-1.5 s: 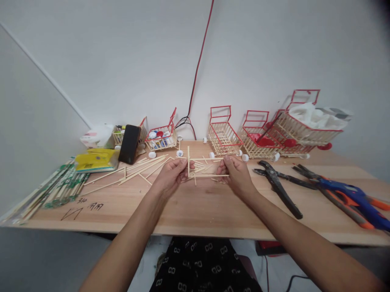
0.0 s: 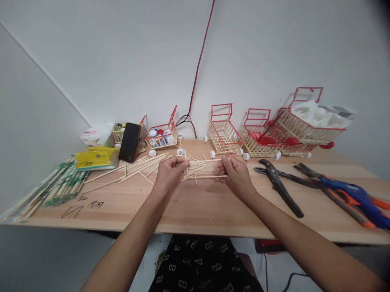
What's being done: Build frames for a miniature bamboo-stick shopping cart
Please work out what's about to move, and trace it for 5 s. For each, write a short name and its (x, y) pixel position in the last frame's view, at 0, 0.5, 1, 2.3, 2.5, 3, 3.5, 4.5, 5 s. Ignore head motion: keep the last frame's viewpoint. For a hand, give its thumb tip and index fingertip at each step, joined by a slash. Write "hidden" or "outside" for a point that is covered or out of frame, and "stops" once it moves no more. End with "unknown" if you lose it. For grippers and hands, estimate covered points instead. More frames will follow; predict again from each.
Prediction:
left hand: (192, 162)/(189, 164) (190, 162)/(188, 166) (187, 158)/(184, 165) (181, 155)/(182, 153) (190, 158)/(189, 165) (192, 162)/(189, 169) (187, 159)/(181, 170) (188, 157)/(186, 170) (187, 163)/(188, 167)

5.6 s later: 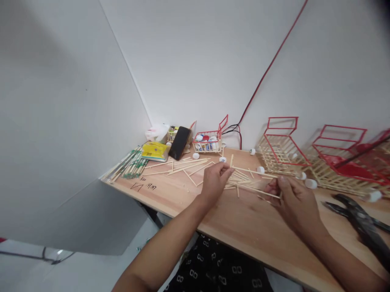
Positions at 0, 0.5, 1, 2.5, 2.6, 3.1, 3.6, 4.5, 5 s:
rectangular bamboo-stick frame: (253, 180) (254, 181) (256, 182) (296, 153) (290, 146) (289, 152) (294, 151) (294, 150) (252, 184)
left hand: (233, 169)/(233, 172) (235, 171)/(235, 178) (229, 161)/(231, 166) (215, 186)/(204, 181) (214, 189)/(204, 183) (215, 190)/(210, 176) (183, 171)/(185, 165) (186, 180)/(188, 175) (204, 168)/(212, 162)
right hand: (278, 178)/(271, 189) (279, 174)/(270, 183) (281, 173)/(272, 184) (323, 145)/(306, 159) (320, 140)/(301, 154) (317, 147)/(303, 156) (319, 145)/(308, 156) (319, 145)/(305, 156) (262, 167)/(261, 176)

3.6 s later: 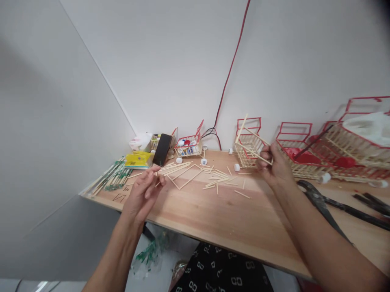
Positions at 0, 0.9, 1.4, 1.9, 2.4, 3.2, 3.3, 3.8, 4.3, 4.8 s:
rectangular bamboo-stick frame: (255, 147) (254, 146) (225, 181) (227, 207) (231, 210) stops
left hand: (157, 175)/(161, 169) (163, 183)/(165, 179) (180, 170)/(186, 164) (200, 189)/(213, 184) (214, 193)/(226, 189) (218, 203)/(237, 204) (222, 208)/(244, 206) (230, 179)/(234, 170) (221, 178)/(223, 184) (167, 188)/(168, 188)
right hand: (272, 140)/(266, 150) (272, 140)/(265, 151) (231, 164)/(233, 173) (231, 192)/(240, 198) (225, 181)/(219, 176) (223, 176)/(224, 181) (230, 168)/(232, 176) (229, 165)/(236, 183) (228, 169)/(231, 191) (229, 165)/(231, 185)

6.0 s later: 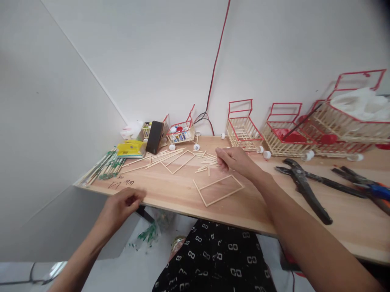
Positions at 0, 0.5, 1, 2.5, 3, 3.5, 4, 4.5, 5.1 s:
rectangular bamboo-stick frame: (221, 190) (221, 190) (221, 190) (220, 185) (223, 173) (221, 147) (222, 151) stops
left hand: (141, 199)/(141, 199) (144, 218)/(142, 225) (148, 219)/(149, 220) (198, 188)/(199, 195) (204, 167)/(203, 170) (204, 141)/(203, 145) (204, 145)/(204, 147) (203, 146)/(204, 148) (205, 146)/(203, 151)
right hand: (216, 150)/(222, 166) (217, 149)/(222, 166) (220, 146)/(224, 162) (241, 175)/(240, 179) (245, 165)/(245, 169) (236, 137)/(233, 148) (240, 138)/(234, 148) (240, 139)/(234, 149) (242, 138)/(228, 150)

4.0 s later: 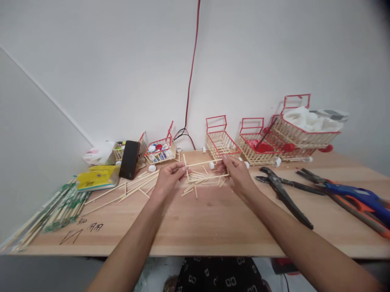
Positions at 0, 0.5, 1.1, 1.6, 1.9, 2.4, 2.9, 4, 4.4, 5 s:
right hand: (223, 156)/(218, 165) (223, 157)/(218, 166) (225, 156)/(213, 168) (225, 158)/(219, 171) (226, 158)/(221, 171) (227, 157)/(221, 170) (228, 156)/(222, 170) (224, 159)/(220, 173) stops

